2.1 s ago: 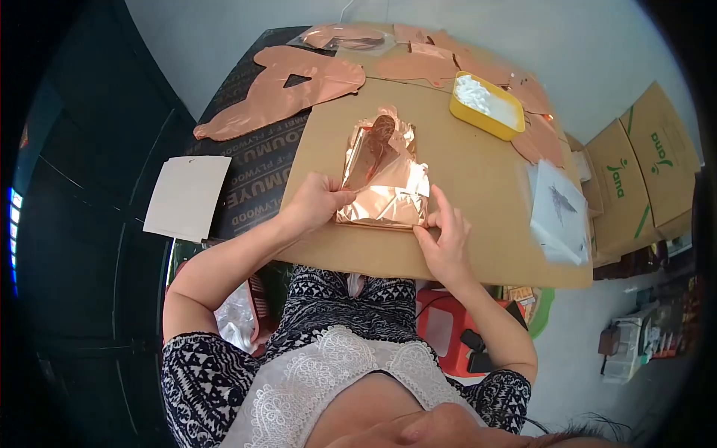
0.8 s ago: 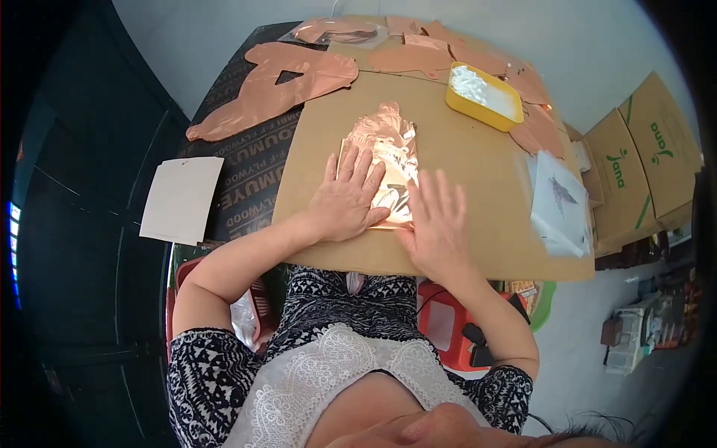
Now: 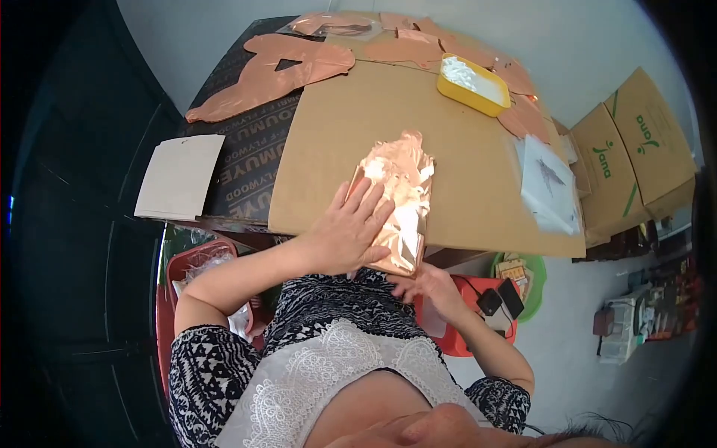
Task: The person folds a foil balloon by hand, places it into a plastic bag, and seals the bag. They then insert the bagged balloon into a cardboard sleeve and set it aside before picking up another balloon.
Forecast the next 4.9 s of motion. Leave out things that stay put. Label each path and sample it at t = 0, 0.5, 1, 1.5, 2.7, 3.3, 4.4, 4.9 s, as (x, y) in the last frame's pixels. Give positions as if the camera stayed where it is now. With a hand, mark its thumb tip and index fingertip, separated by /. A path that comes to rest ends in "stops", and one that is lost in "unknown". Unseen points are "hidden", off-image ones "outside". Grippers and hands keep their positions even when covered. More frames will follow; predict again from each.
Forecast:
rose-gold foil balloon: (394, 206) (395, 248) (386, 252) (381, 254) (370, 265) (372, 263) (359, 302) (363, 301)
left hand: (386, 250)/(388, 201) (347, 259)/(344, 244) (348, 265)/(337, 262) (345, 263)/(341, 263) (338, 253)/(341, 255) (340, 254)/(341, 253) (337, 260)/(345, 258) (332, 249)/(343, 260)
right hand: (418, 272)/(398, 272) (416, 274)/(400, 262) (397, 282)/(381, 270) (387, 288)/(378, 277) (392, 282)/(378, 283) (391, 272)/(388, 285) (395, 281)/(386, 286) (402, 290)/(394, 297)

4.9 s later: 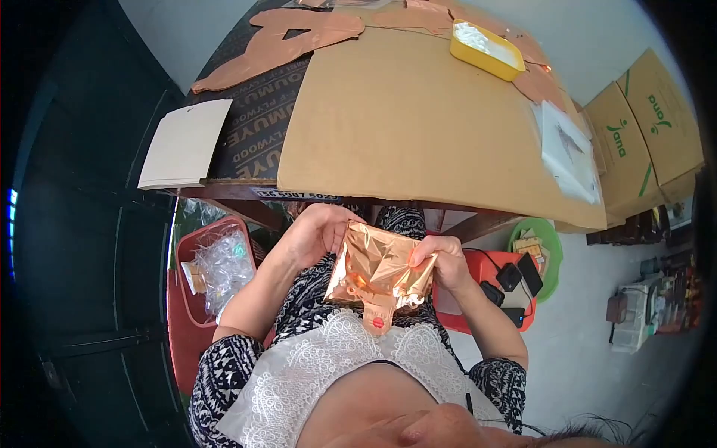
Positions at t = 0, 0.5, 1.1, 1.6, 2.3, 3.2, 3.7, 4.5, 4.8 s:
rose-gold foil balloon: (382, 268) (386, 259) (386, 240) (387, 213) (384, 163) (402, 161) (392, 151) (462, 119) (488, 147)
left hand: (348, 209)/(359, 222) (364, 217)/(361, 223) (362, 199)/(372, 203) (371, 206)/(369, 206) (359, 159)/(353, 158) (382, 160)/(380, 159) (372, 154)/(374, 152) (298, 120)/(304, 129) (218, 155)/(201, 148)
right hand: (423, 256)/(416, 264) (441, 227)/(416, 221) (433, 213)/(418, 230) (439, 201)/(423, 193) (435, 215)/(442, 182) (413, 186)/(422, 174) (403, 194)/(402, 169) (480, 142)/(475, 140) (509, 153)/(504, 145)

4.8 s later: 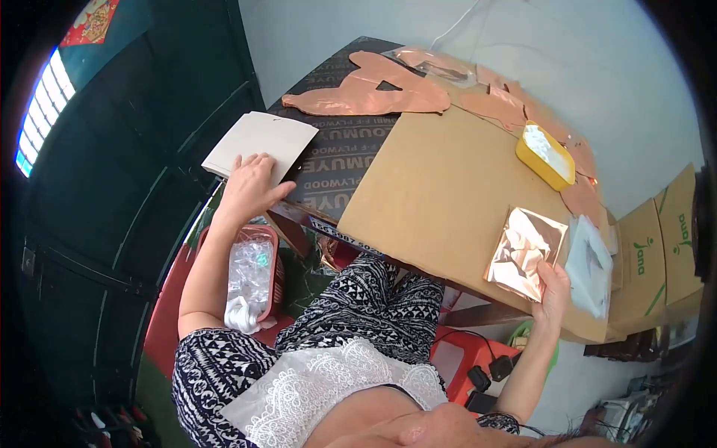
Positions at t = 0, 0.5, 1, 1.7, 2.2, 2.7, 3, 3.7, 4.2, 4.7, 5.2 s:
rose-gold foil balloon: (525, 253) (526, 258) (528, 260) (537, 265) (535, 269) (536, 269) (536, 273) (530, 273) stops
beige backing card: (260, 147) (262, 144) (262, 143) (428, 200) (431, 211) (439, 201) (442, 217) (439, 222) stops
left hand: (285, 179)/(270, 165) (275, 180)/(268, 174) (271, 159)/(261, 165) (463, 284)/(456, 246) (426, 259)/(452, 216) (443, 243)/(463, 228) (456, 267)/(472, 242) (511, 143)/(501, 142) (535, 122)/(536, 125) (529, 128)/(530, 130) (533, 114)/(532, 115)
right hand: (541, 263)/(539, 255) (540, 264)/(539, 254) (543, 264)/(540, 257) (553, 276)/(548, 270) (551, 279)/(547, 276) (551, 278)/(549, 274) (553, 282)/(550, 278) (548, 281)/(544, 278) stops

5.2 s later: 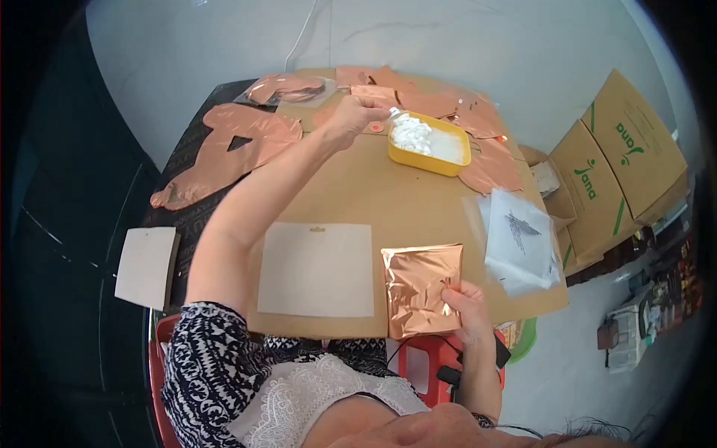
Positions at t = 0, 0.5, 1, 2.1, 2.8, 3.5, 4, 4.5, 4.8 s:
rose-gold foil balloon: (422, 290) (420, 286) (341, 271) (323, 268) (323, 266) (318, 270) stops
small white adhesive piece: (394, 112) (320, 269) hidden hidden hidden hidden hidden hidden hidden
left hand: (389, 114)/(388, 115) (311, 270)/(312, 265) (263, 263)/(264, 246) (329, 301)/(313, 233) (330, 307)/(306, 229) (327, 311)/(340, 248) (327, 314)/(348, 262) stops
right hand: (444, 292)/(441, 289) (444, 285)/(437, 277) (355, 252)/(352, 253) (353, 248)/(358, 223) (331, 302)/(342, 243) (329, 298)/(340, 242) (383, 294)/(368, 273) (366, 360)/(344, 357) (349, 367)/(334, 366)

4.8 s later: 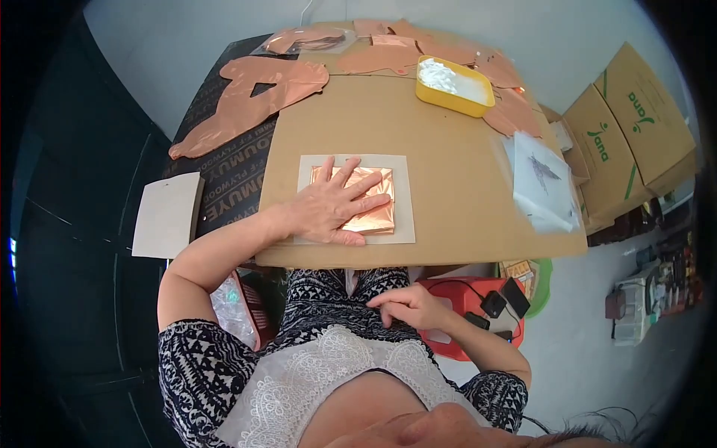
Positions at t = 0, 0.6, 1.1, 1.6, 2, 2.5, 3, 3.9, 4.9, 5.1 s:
rose-gold foil balloon: (353, 200) (370, 248) (371, 247) (382, 250) (537, 254) (588, 262) (541, 234) (451, 263) (425, 281) (427, 282)
beige backing card: (354, 199) (372, 247) (374, 246) (384, 249) (538, 254) (588, 258) (539, 232) (450, 261) (424, 278) (424, 279)
clear printed plastic bag: hidden hidden hidden hidden hidden (520, 185) (366, 187) (354, 182) (363, 205) (361, 207)
left hand: (364, 247)/(385, 197) (387, 276)/(406, 242) (382, 268)/(406, 241) (398, 266)/(412, 223) (463, 184)/(473, 158) (494, 195)/(494, 167) (366, 267)/(341, 239) (358, 215)/(345, 208) (387, 237)/(380, 236) (389, 238)/(379, 237)
right hand: (386, 306)/(371, 307) (414, 272)/(383, 276) (398, 274)/(373, 272) (394, 272)/(378, 269) (532, 283)/(521, 275) (579, 291)/(575, 275) (543, 269)/(540, 254) (476, 287)/(466, 263) (451, 295)/(442, 288) (454, 295)/(445, 284)

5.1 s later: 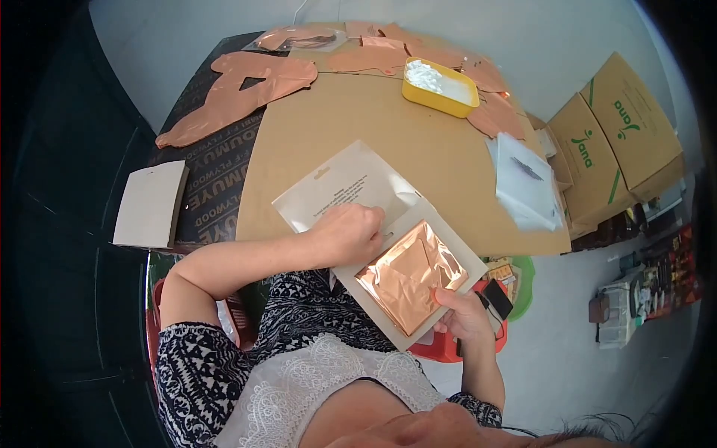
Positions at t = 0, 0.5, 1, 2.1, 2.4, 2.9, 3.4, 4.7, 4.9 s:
rose-gold foil balloon: (412, 278) (410, 275) (402, 274) (391, 273) (392, 274) (389, 272) (376, 260) (335, 265) (338, 259)
beige backing card: (410, 273) (407, 272) (401, 269) (390, 269) (391, 270) (389, 268) (374, 257) (337, 259) (340, 254)
clear printed plastic bag: (346, 199) (350, 201) (348, 202) (340, 208) (341, 208) (342, 210) (339, 209) (321, 207) (329, 213)
left hand: (374, 232)/(364, 231) (378, 239)/(367, 236) (368, 244)/(355, 240) (383, 233)/(368, 230) (389, 226)/(384, 221) (354, 261)/(341, 255) (325, 262)/(316, 255) (293, 249)/(298, 235) (302, 258)/(308, 243)
right hand: (441, 290)/(430, 280) (438, 286)/(427, 272) (428, 285)/(418, 272) (418, 286)/(409, 271) (419, 284)/(409, 271) (413, 283)/(403, 269) (392, 278)/(384, 268) (356, 285)/(338, 287) (356, 283)/(342, 275)

